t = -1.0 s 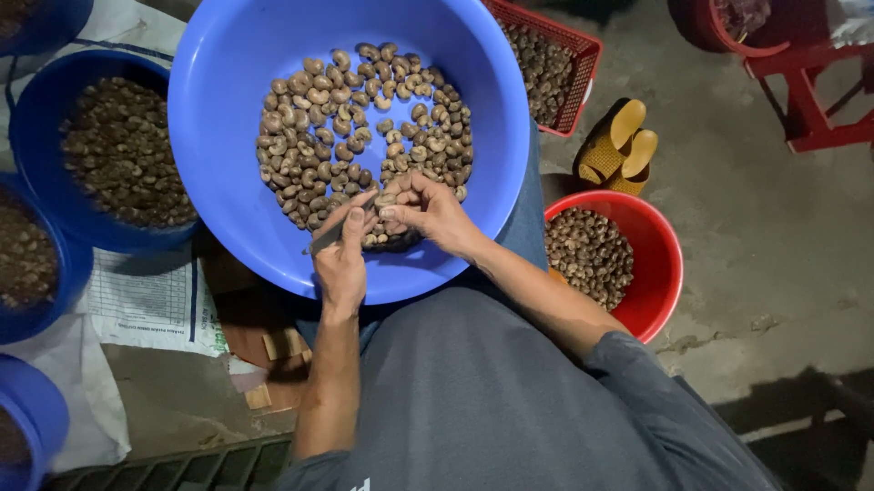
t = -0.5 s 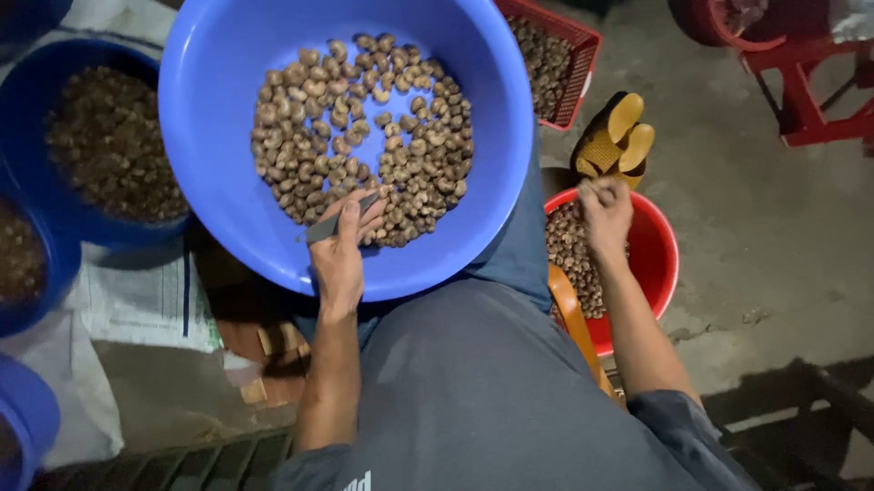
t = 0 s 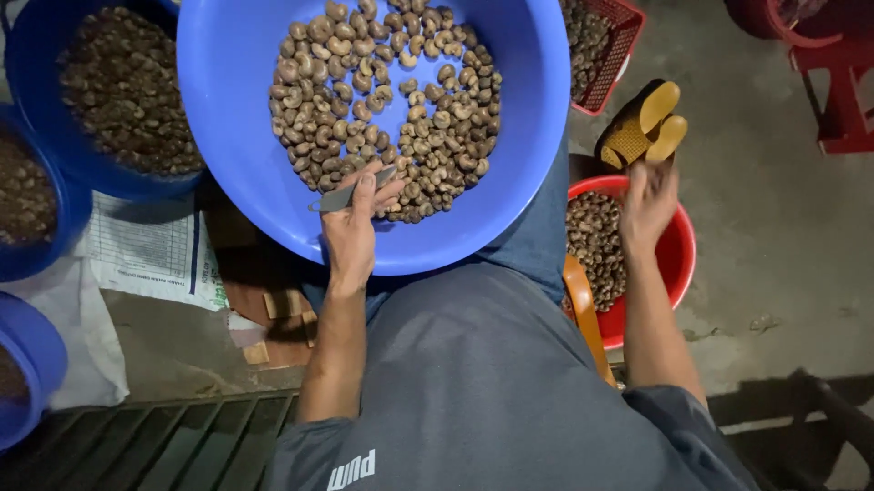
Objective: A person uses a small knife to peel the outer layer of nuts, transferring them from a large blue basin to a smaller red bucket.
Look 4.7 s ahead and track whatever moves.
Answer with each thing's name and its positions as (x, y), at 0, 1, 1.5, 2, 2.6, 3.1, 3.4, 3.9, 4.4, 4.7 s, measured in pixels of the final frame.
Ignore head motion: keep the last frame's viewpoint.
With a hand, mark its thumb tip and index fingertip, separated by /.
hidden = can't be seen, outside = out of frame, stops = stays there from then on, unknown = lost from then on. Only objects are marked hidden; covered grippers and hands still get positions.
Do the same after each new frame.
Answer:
brown cashew nut: hidden (407, 132) (406, 171) (404, 172) (404, 167) (405, 168) (404, 165) (407, 171) hidden hidden
right hand: (633, 172)/(647, 168) (414, 130)/(406, 123) (408, 170)/(402, 157) (406, 171)/(403, 157) (404, 174)/(404, 158) (408, 165)/(400, 148) (408, 171)/(397, 153) (408, 177)/(400, 163) (618, 191)/(628, 181) (625, 206)/(635, 202)

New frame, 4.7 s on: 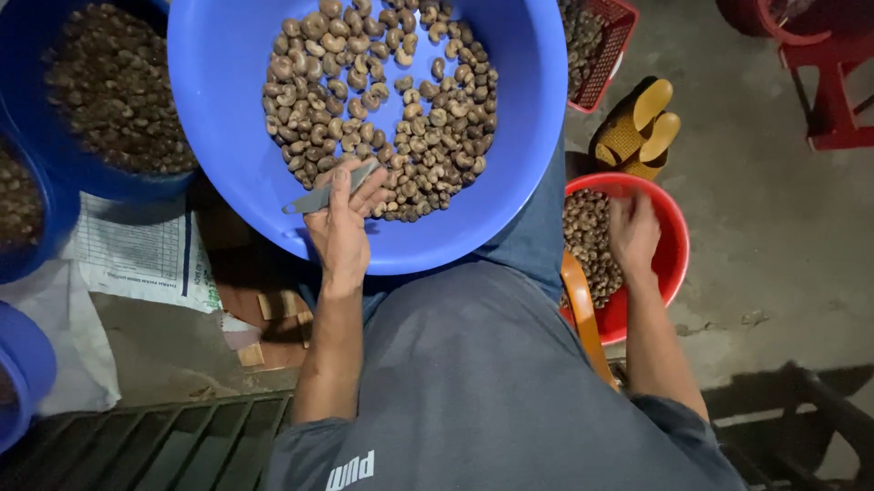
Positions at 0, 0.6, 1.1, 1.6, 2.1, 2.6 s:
small gray knife: (332, 188) (314, 200) (344, 187) (353, 194) stops
left hand: (344, 176)/(358, 164) (333, 186)/(341, 169) (360, 173)/(369, 157) (374, 181)/(384, 166) stops
right hand: (616, 202)/(627, 198) (426, 122)/(419, 116) (402, 165)/(397, 158) (403, 170)/(397, 159) stops

